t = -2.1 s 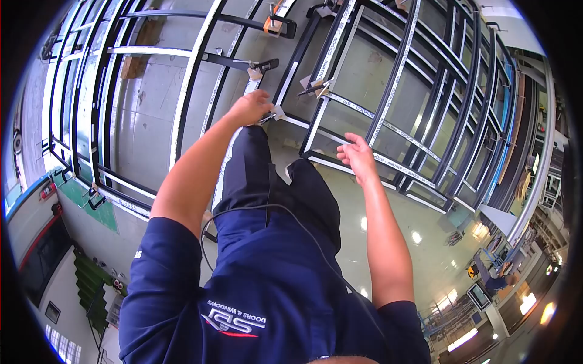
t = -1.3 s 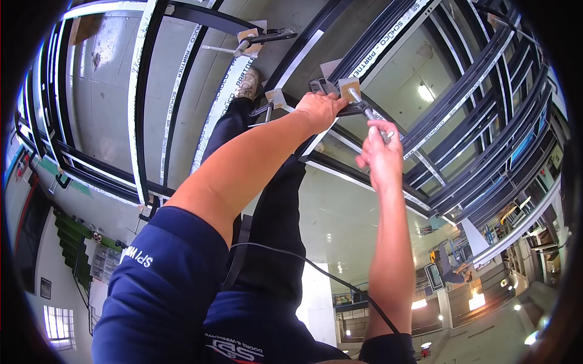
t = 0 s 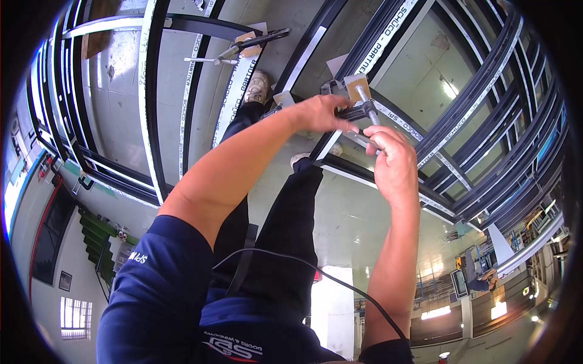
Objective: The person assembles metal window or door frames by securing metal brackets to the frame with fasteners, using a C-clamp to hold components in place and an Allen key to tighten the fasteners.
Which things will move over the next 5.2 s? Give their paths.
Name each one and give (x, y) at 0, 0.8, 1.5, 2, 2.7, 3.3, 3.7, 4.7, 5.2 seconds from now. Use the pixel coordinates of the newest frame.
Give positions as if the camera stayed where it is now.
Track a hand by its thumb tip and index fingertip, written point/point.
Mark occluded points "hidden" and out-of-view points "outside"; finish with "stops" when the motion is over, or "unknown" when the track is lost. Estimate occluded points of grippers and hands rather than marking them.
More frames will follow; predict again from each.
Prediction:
black C-clamp: (355, 111) (345, 107) (341, 108) (360, 121) (333, 247) (359, 287) (307, 283) (321, 299) (288, 274)
white square pad: (338, 66) (339, 64) (318, 76) (338, 93) (248, 213) (304, 354) (317, 330) (390, 295) (318, 255)
brown cardboard pad: (358, 87) (358, 87) (358, 87) (362, 86) (286, 196) hidden hidden hidden hidden
left hand: (347, 129)/(347, 102) (336, 62)/(323, 49) (301, 56)/(309, 56) (355, 76)/(344, 74) (261, 188)/(252, 178) (347, 357)/(341, 349) (347, 324)/(335, 321) (393, 293)/(389, 289) (312, 255)/(315, 251)
right hand: (384, 151)/(373, 139) (383, 150)/(373, 142) (374, 150)/(368, 145) (366, 159)/(363, 158) (331, 257)/(331, 259) (331, 292)/(332, 288) (308, 284)/(307, 282) (298, 311)/(300, 310) (281, 288)/(281, 287)

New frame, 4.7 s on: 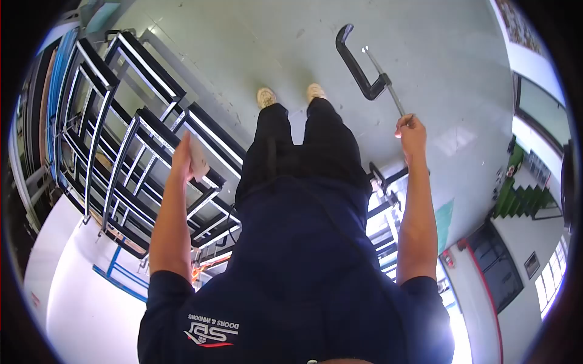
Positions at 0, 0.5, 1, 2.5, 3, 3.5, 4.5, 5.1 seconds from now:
black C-clamp: (364, 73) (370, 131) (366, 141) hidden hidden hidden hidden hidden
white square pad: (197, 159) (306, 140) (310, 138) (121, 114) (66, 71) hidden hidden hidden
small pale square pad: (304, 132) (304, 132) (317, 129) hidden hidden hidden hidden hidden
left hand: (187, 131)/(199, 139) (322, 128)/(321, 114) (319, 133)/(312, 121) (98, 104)/(115, 94) (50, 71)/(58, 61) unknown
right hand: (403, 132)/(400, 127) (381, 154)/(380, 155) (372, 173)/(371, 170) outside unknown

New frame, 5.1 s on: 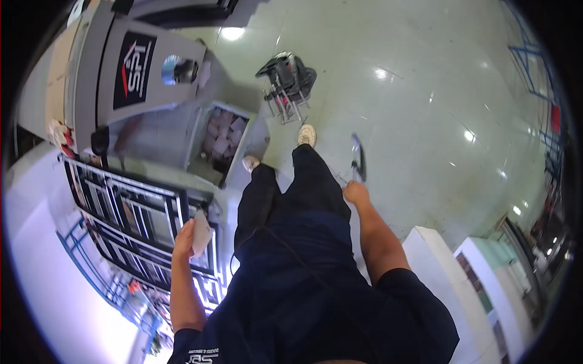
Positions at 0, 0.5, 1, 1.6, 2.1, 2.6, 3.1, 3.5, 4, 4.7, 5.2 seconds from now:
black C-clamp: (357, 159) (324, 58) (287, 77) stops
white square pad: (200, 234) (234, 214) (225, 160) (218, 137) hidden hidden hidden hidden hidden hidden hidden
left hand: (190, 219)/(200, 221) (225, 204)/(231, 208) (213, 156)/(217, 159) (233, 201)/(232, 202) unknown
right hand: (346, 186)/(350, 184) (328, 64)/(336, 64) (292, 113)/(291, 107) (290, 135)/(287, 125) unknown

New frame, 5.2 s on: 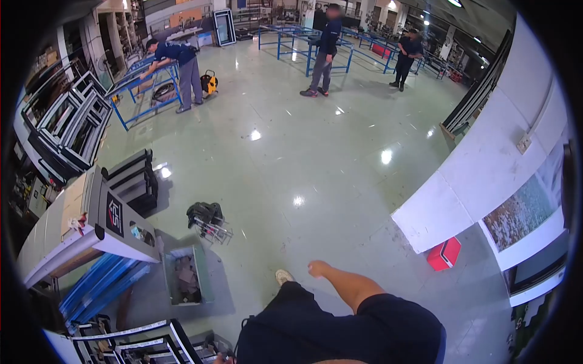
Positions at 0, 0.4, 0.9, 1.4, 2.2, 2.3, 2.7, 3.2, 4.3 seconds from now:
left hand: (229, 347)/(230, 352) (220, 346)/(221, 350) (234, 335)/(230, 336) (233, 337)/(228, 337) (214, 333)/(205, 329) (213, 336)/(206, 330) (217, 346)/(212, 342) (227, 340)/(220, 340) (228, 342)/(220, 341)
right hand: (312, 273)/(313, 275) (316, 292)/(316, 290) (313, 273)/(314, 272) (316, 289)/(316, 286) (321, 280)/(321, 280) (324, 277)/(325, 277) (323, 283)/(323, 282) (325, 281)/(323, 275) (319, 284)/(317, 283)

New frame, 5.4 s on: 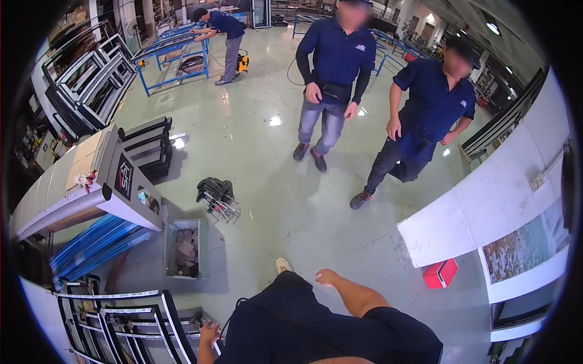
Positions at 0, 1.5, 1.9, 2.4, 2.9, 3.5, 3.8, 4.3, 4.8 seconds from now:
left hand: (219, 325)/(212, 321) (219, 313)/(213, 309) (223, 322)/(217, 321) (230, 319)/(224, 319) (222, 322)/(215, 317) (245, 341)/(240, 344) (306, 362)/outside outside outside
right hand: (316, 281)/(316, 276) (324, 285)/(322, 281) (321, 280)/(320, 276) (322, 283)/(322, 279) (320, 285)/(320, 280) (326, 251)/(321, 252) (283, 227)/(280, 225) (278, 304)/(274, 299) (296, 297)/(300, 295)

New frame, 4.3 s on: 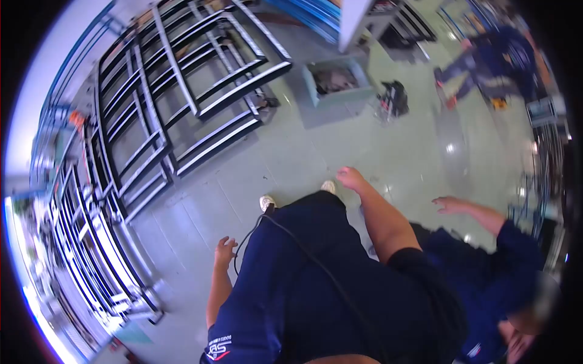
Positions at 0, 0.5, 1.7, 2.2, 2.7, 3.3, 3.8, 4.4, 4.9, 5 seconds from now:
left hand: (235, 241)/(230, 237) (204, 205)/(200, 204) (233, 81)/(228, 86) (247, 79)/(241, 82) (237, 90)/(233, 99) outside (254, 8)/(250, 15) outside/(232, 0) outside outside
right hand: (337, 176)/(339, 171) (347, 194)/(348, 198) (362, 115)/(363, 117) (365, 99)/(366, 100) (357, 48)/(358, 48) outside outside outside outside outside

